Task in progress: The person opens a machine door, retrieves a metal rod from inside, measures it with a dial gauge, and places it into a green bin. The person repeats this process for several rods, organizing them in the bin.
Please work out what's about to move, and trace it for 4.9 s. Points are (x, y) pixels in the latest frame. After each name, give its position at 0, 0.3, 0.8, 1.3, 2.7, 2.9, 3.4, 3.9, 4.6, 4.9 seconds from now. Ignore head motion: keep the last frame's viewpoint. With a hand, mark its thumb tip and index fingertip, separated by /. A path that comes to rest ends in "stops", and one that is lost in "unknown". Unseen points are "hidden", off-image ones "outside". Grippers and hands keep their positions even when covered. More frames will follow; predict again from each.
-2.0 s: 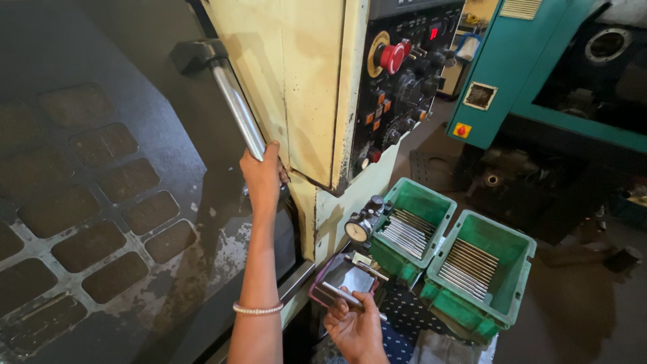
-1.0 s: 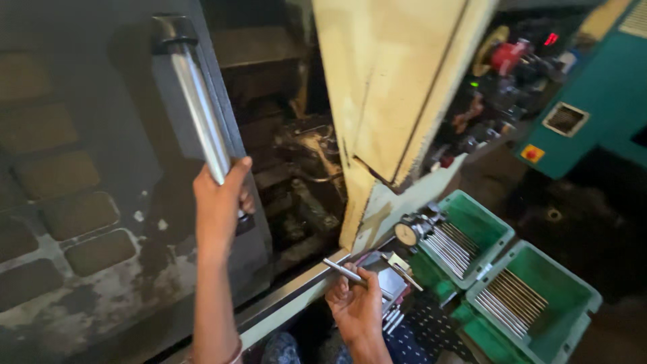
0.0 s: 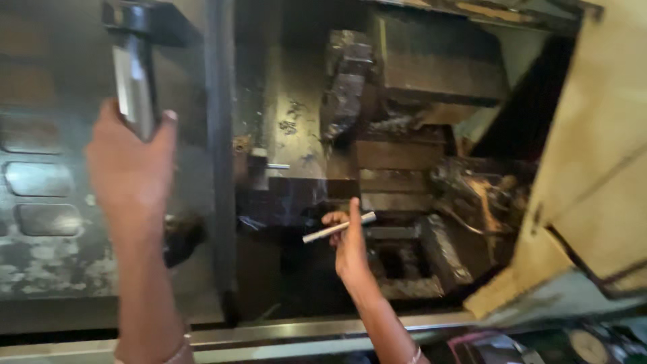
grey sliding machine door with handle: (56, 147) (13, 121) outside outside outside outside (2, 112) (3, 105) (5, 114) (18, 127)
steel rod: (339, 227) (287, 192) (285, 169) (270, 186) (270, 165) (272, 164) (273, 163) (272, 162) (286, 163) (286, 163)
steel rod: (277, 167) (277, 167) (277, 167) (275, 171) (293, 169) (295, 168) (296, 169) (295, 163) (294, 244) (386, 274)
left hand: (169, 113)/(138, 107) (157, 109)/(128, 111) (139, 111)/(110, 109) (122, 114)/(98, 114) (148, 107)/(120, 110) (153, 105)/(126, 112) (156, 102)/(128, 108) (163, 97)/(138, 95) (183, 113)/(169, 107) (188, 173)/(195, 158)
right hand: (355, 203)/(331, 219) (290, 161)/(279, 167) (320, 151)/(299, 150) (289, 155)/(278, 160) (282, 163)/(287, 161) (283, 163)/(286, 162) (284, 160)/(288, 159) (284, 146)/(283, 151) (296, 197)/(292, 205) (371, 239)/(372, 238)

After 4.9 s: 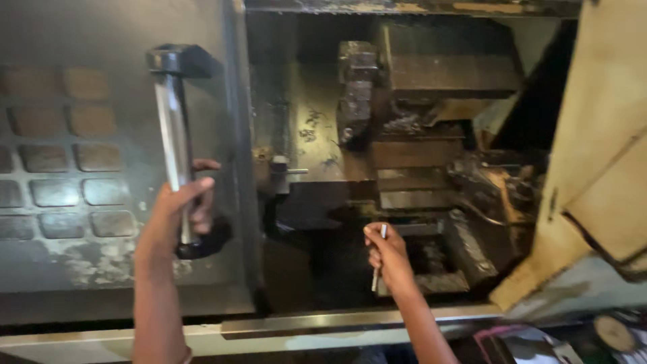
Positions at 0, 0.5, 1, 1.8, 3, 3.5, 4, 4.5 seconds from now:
grey sliding machine door with handle: (98, 159) (251, 158) (345, 160) (452, 150) (444, 154) stops
steel rod: (379, 258) outside outside outside outside (563, 362) (565, 361) (570, 361)
left hand: (207, 182)/(213, 170) (256, 173)/(245, 195) (415, 173)/(398, 174) (613, 176)/(596, 177) (615, 176)/(592, 164) stops
right hand: (368, 230)/(370, 229) (633, 290)/(646, 294) outside outside outside/(549, 362) (545, 360)/(548, 357) (551, 358)/(556, 353) (557, 356)/(566, 348)

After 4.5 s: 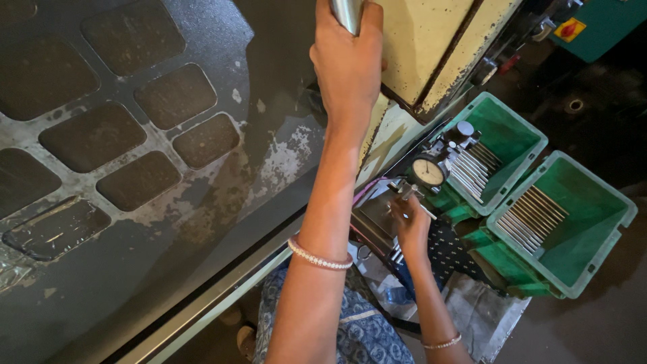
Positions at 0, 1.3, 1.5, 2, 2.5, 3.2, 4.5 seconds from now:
grey sliding machine door with handle: (136, 56) (138, 47) (138, 47) (137, 47) (138, 41) (136, 45) (154, 46)
steel rod: (402, 206) (402, 210) (403, 206) (402, 204) (421, 218) (417, 197) (432, 258)
left hand: (371, 7)/outside (372, 2)/(354, 11) (375, 1)/(358, 7) (372, 5)/(356, 10) (375, 1)/(361, 13) (379, 3)/(364, 13) (369, 18)/(349, 4)
right hand: (393, 207)/(398, 197) (391, 208)/(395, 202) (392, 204)/(398, 195) (393, 204)/(398, 192) (416, 218)/(415, 213) (414, 198)/(423, 197) (433, 262)/(441, 249)

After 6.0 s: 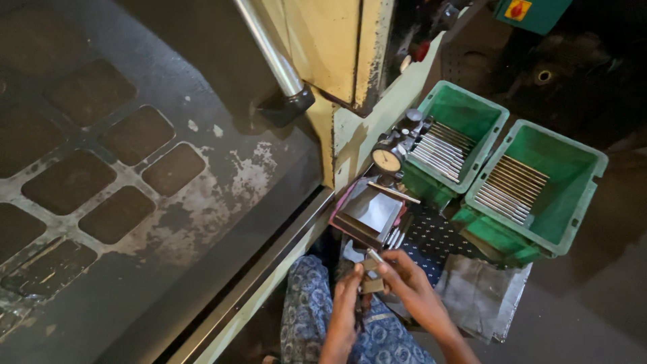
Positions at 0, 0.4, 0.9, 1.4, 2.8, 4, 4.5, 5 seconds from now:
steel rod: (378, 258) (363, 276) (371, 302) (384, 305) (365, 287) (358, 292) (365, 274) (368, 239)
small metal gauge block: (371, 277) (351, 309) (357, 315) (358, 308) (362, 303) (353, 307) (356, 303) (342, 307)
left hand: (356, 269)/(371, 277) (348, 279)/(363, 293) (358, 289)/(367, 296) (348, 284)/(356, 287) (350, 281)/(359, 292) (348, 286)/(354, 291) (350, 284)/(362, 289) (332, 281)/(342, 286)
right hand: (384, 269)/(378, 267) (377, 289)/(375, 281) (373, 315)/(366, 292) (366, 313)/(373, 323) (384, 288)/(379, 287) (377, 304)/(370, 305) (365, 289)/(369, 290) (370, 255)/(368, 247)

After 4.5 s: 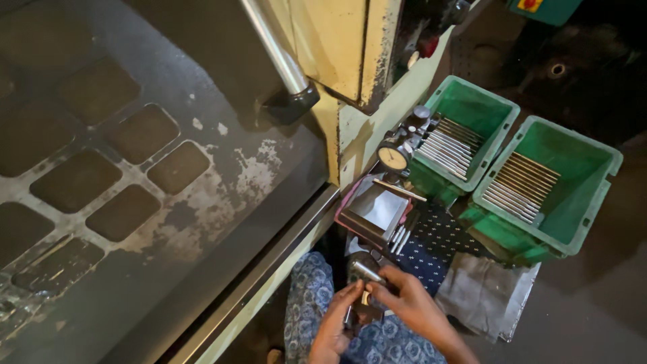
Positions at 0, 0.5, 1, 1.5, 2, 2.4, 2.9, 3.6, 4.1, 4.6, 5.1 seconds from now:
steel rod: (370, 273) (374, 237) (388, 199) (382, 201) (385, 186) (385, 184) (351, 262) (431, 208) (430, 207) (411, 179) (444, 155)
small metal gauge block: (361, 301) (347, 305) (340, 305) (340, 303) (337, 303) (338, 301) (345, 293) (419, 224) (420, 221) hidden hidden
left hand: (355, 282)/(367, 287) (337, 279)/(347, 284) (328, 281)/(336, 283) (330, 279)/(337, 282) (326, 279)/(333, 281) (328, 277)/(334, 279) (329, 275)/(340, 271) (366, 259)/(369, 248) (366, 268)/(373, 263) (366, 270)/(373, 265) (361, 270)/(367, 265)
right hand: (370, 288)/(374, 289) (375, 254)/(374, 246) (378, 211)/(382, 204) (376, 212)/(380, 207) (378, 197)/(383, 192) (377, 194)/(382, 187) (346, 271)/(348, 264) (426, 228)/(426, 231) (428, 217)/(436, 219) (399, 186)/(407, 180) (438, 159)/(445, 151)

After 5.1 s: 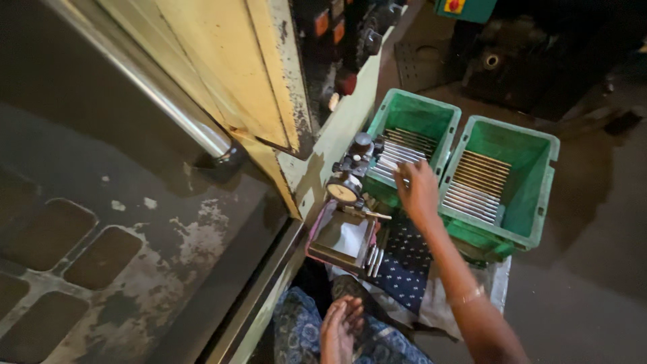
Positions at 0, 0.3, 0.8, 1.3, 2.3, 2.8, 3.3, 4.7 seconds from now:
steel rod: (378, 263) (378, 263) (378, 263) (388, 255) (387, 297) (251, 270) (132, 183) (137, 184)
left hand: (342, 303)/(348, 296) (353, 298)/(359, 293) (380, 277)/(367, 265) (393, 286)/(369, 268) (315, 287)/(304, 260) outside outside outside
right hand: (395, 176)/(399, 167) (386, 178)/(394, 174) (383, 250)/(393, 251) (388, 241)/(390, 255) (382, 298)/(367, 297) (217, 265)/(208, 253) (107, 184)/(79, 154) (116, 180)/(87, 156)

